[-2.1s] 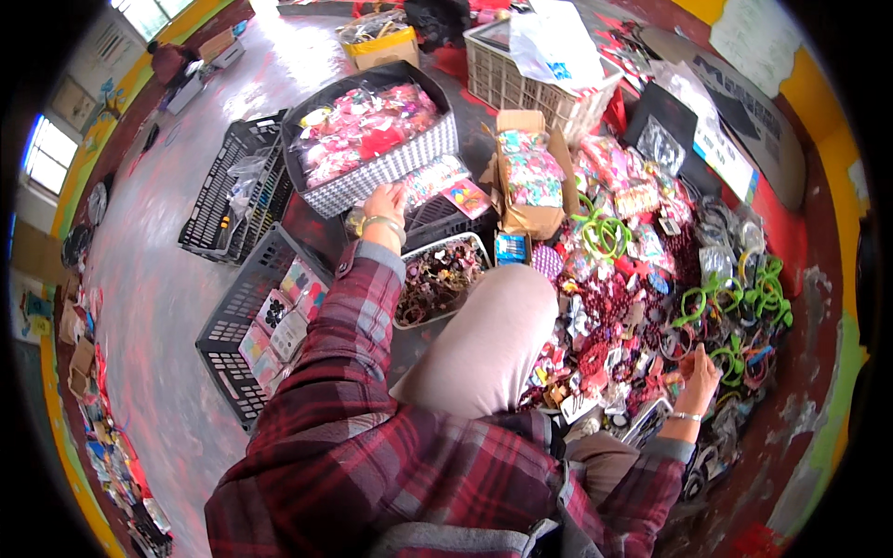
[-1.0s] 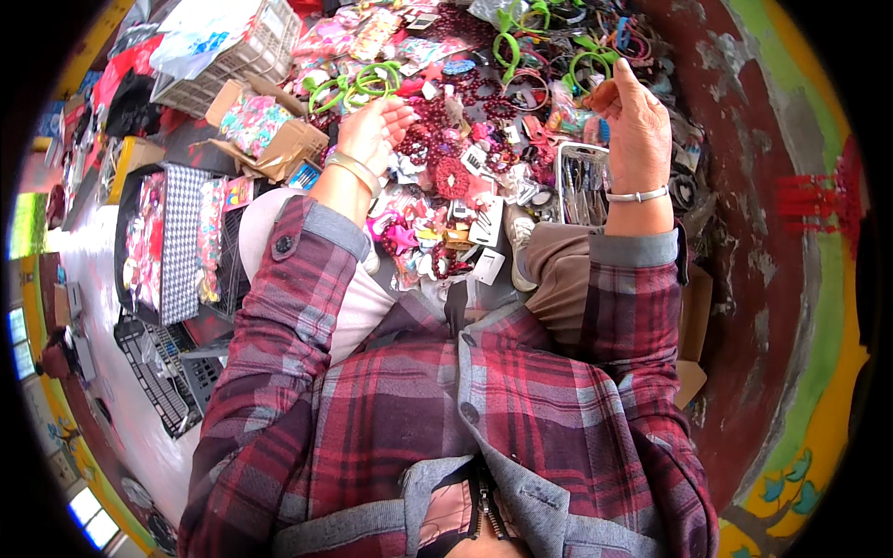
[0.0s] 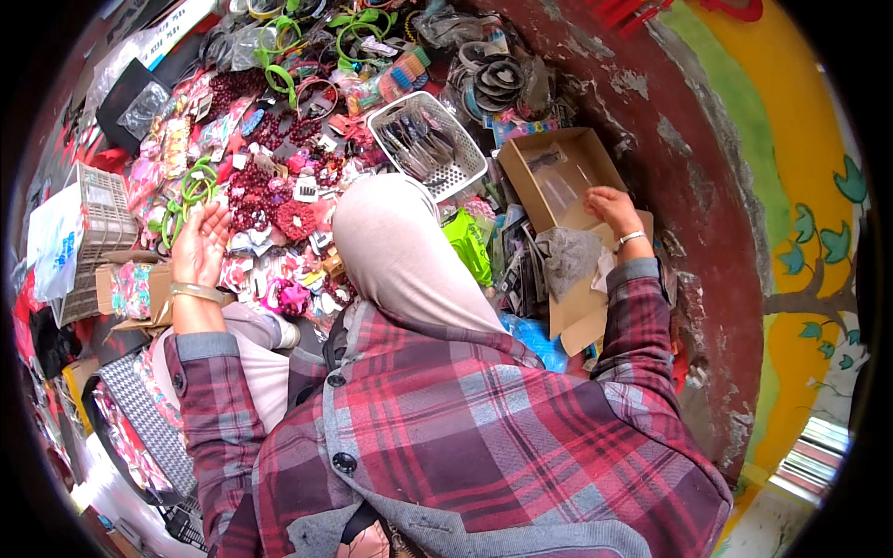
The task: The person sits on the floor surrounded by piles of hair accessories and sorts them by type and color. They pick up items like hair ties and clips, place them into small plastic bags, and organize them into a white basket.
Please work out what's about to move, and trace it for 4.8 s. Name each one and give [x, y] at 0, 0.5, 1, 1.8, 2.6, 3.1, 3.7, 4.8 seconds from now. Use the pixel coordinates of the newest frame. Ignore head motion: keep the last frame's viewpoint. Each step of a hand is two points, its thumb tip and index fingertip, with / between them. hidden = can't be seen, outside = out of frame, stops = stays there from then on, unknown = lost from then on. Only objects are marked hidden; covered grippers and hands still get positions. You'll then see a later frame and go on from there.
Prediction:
left hand: [199, 207]/[213, 204] [196, 248]/[205, 245] [210, 278]/[217, 273] [276, 250]/[276, 250] [314, 202]/[313, 197] [303, 215]/[299, 203] [290, 238]/[288, 231] [284, 210]/[284, 211]
right hand: [588, 192]/[585, 192] [437, 147]/[430, 143] [320, 341]/[319, 337] [315, 305]/[310, 297] [325, 305]/[312, 295] [326, 302]/[316, 295] [330, 298]/[321, 291] [330, 287]/[323, 280]

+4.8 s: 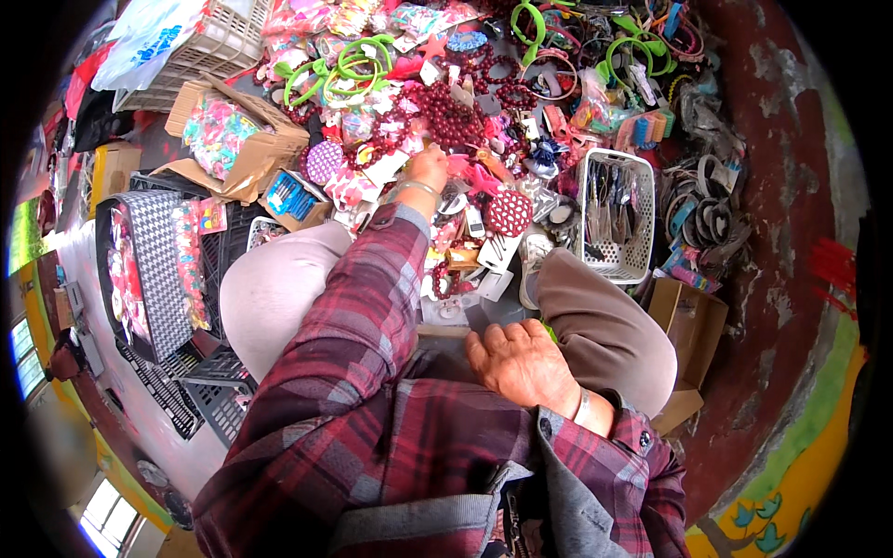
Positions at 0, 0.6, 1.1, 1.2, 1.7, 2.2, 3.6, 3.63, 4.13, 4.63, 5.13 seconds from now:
pink tulle hair clip with white bunny: [423, 138] [457, 109] [485, 230] [482, 224] [466, 216] [486, 228] [461, 197] [460, 199] [441, 212] [451, 220] [477, 275]
small clear plastic bag: hidden hidden hidden hidden hidden hidden [662, 328] [662, 328] [664, 327] [665, 336] [719, 338]
left hand: [445, 159]/[444, 159] [430, 114]/[443, 98] [437, 222]/[465, 179] [435, 208]/[468, 178] [414, 222]/[432, 186] [422, 236]/[440, 188] [444, 176]/[466, 167] [444, 175]/[465, 168] [433, 186]/[449, 180] [440, 193]/[456, 185] [483, 237]/[502, 203]
right hand: [483, 355]/[479, 341] [488, 290]/[512, 239] [545, 217]/[532, 202] [539, 213]/[527, 202] [537, 210]/[530, 175] [536, 227]/[513, 186] [651, 341]/[663, 340] [648, 337]/[662, 336] [651, 331]/[648, 332] [676, 345]/[674, 343] [735, 341]/[727, 334]

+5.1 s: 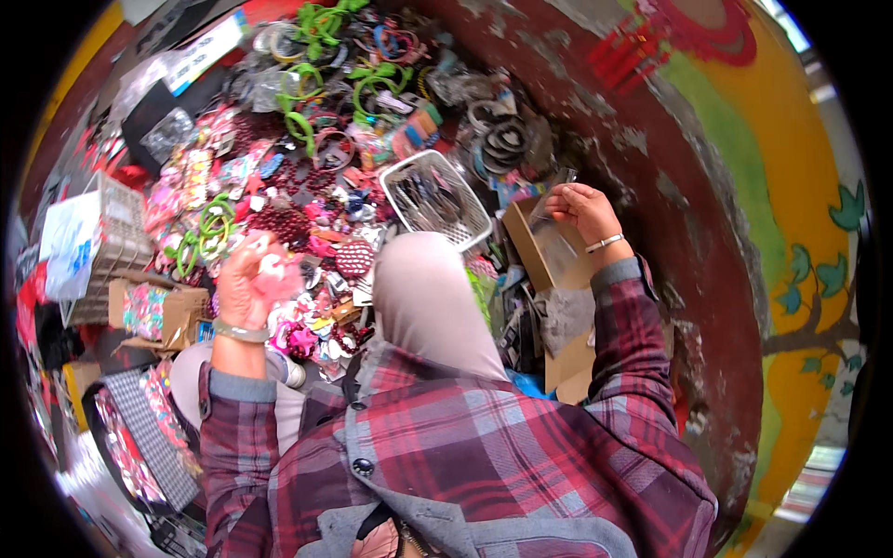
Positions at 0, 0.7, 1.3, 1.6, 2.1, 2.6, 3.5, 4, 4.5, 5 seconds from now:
pink tulle hair clip with white bunny: [276, 273] [207, 292] [235, 272] [233, 271] [228, 266] [233, 270] [215, 219] [229, 204] [240, 204] [248, 198]
small clear plastic bag: [550, 199] [202, 211] [231, 197] [239, 205] [225, 217] [226, 218] [210, 222] [230, 222] [231, 226] [242, 231]
left hand: [258, 248]/[266, 230] [213, 245]/[196, 215] [223, 216]/[238, 210] [225, 219]/[238, 211] [208, 213]/[223, 210] [217, 219]/[229, 210] [196, 221]/[203, 208] [219, 219]/[226, 210] [225, 224]/[232, 225] [233, 226]/[252, 213]
right hand: [565, 188]/[556, 191] [225, 176]/[233, 184] [240, 141]/[244, 139] [247, 183]/[248, 186] [230, 189]/[231, 202] [229, 200]/[229, 201] [220, 210]/[217, 199] [237, 211]/[236, 188] [257, 201]/[240, 191] [256, 204]/[246, 183]

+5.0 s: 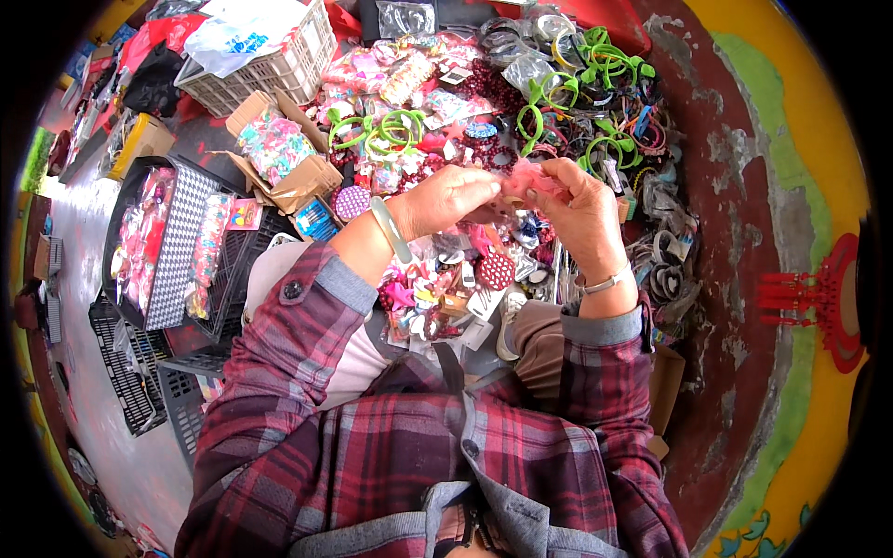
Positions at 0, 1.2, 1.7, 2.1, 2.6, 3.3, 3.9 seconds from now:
pink tulle hair clip with white bunny: [527, 183] [501, 198] [489, 221] [489, 224] [486, 227] [492, 196] [514, 200]
small clear plastic bag: [498, 202] [493, 208] [486, 224] [487, 227] [486, 228] [492, 193] [513, 197]
left hand: [495, 191]/[513, 194] [499, 174]/[523, 180] [499, 181]/[520, 187] [504, 183]/[525, 188] [508, 185]/[528, 190] [477, 141]/[500, 140] [492, 156]/[517, 160]
right hand: [531, 195]/[537, 169] [520, 205]/[517, 189] [519, 213]/[509, 199] [510, 236]/[501, 218] [508, 236]/[499, 219] [525, 174]/[524, 166] [561, 164]/[559, 162]

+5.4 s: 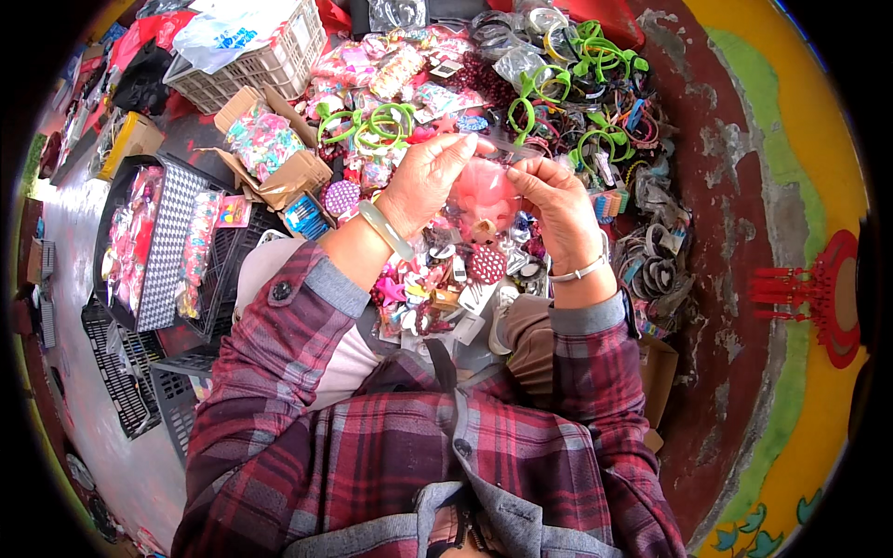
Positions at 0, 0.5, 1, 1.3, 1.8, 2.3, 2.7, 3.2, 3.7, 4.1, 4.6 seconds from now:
pink tulle hair clip with white bunny: [483, 198] [492, 193] [493, 186] [490, 187] [494, 191] [481, 213] [479, 219] [495, 203] [481, 170] [488, 177] [496, 190]
small clear plastic bag: [484, 193] [492, 187] [493, 182] [492, 184] [495, 187] [481, 212] [479, 219] [496, 200] [481, 174] [488, 180] [496, 192]
left hand: [468, 139]/[487, 150] [483, 159]/[498, 160] [474, 148]/[492, 151] [471, 151]/[488, 149] [471, 150]/[495, 154] [488, 178]/[505, 187] [488, 187]/[500, 200] [490, 186]/[508, 185] [447, 136]/[473, 138] [459, 143]/[485, 145] [470, 156]/[492, 159]
right hand: [515, 173]/[512, 171] [525, 165]/[517, 160] [538, 164]/[535, 166] [539, 168]/[536, 168] [539, 162]/[532, 163] [503, 176]/[499, 166] [497, 191]/[499, 184] [533, 164]/[538, 162] [628, 157]/[627, 156] [581, 154]/[578, 143] [539, 169]/[531, 161]

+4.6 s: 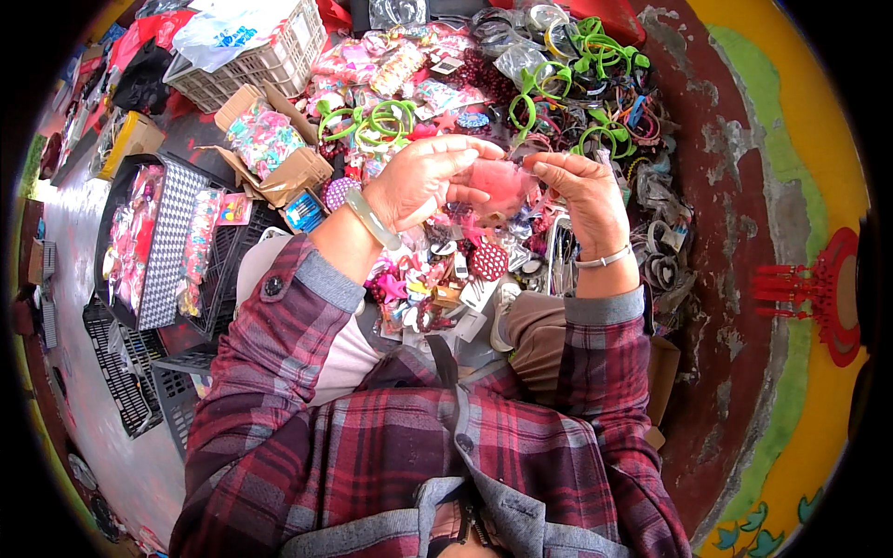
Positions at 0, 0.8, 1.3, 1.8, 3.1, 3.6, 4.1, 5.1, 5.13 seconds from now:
pink tulle hair clip with white bunny: [497, 186] [496, 193] [500, 190] [489, 175] [483, 194] [479, 187] [449, 199] [184, 218] [163, 221]
small clear plastic bag: [497, 187] [496, 193] [500, 191] [493, 176] [483, 192] [480, 185] [451, 195] [184, 218] [163, 221]
left hand: [471, 151]/[493, 154] [471, 152]/[489, 142] [461, 141]/[480, 136] [478, 150]/[487, 137] [473, 154]/[474, 158] [467, 142]/[466, 143] [435, 147]/[438, 148] [157, 241]/[159, 233] [150, 245]/[151, 237]
right hand: [541, 164]/[533, 156] [544, 161]/[537, 150] [554, 162]/[543, 157] [567, 153]/[561, 139] [525, 187]/[528, 188] [532, 172]/[534, 180] [509, 179]/[516, 191] [478, 211]/[478, 200] [474, 212]/[474, 200]

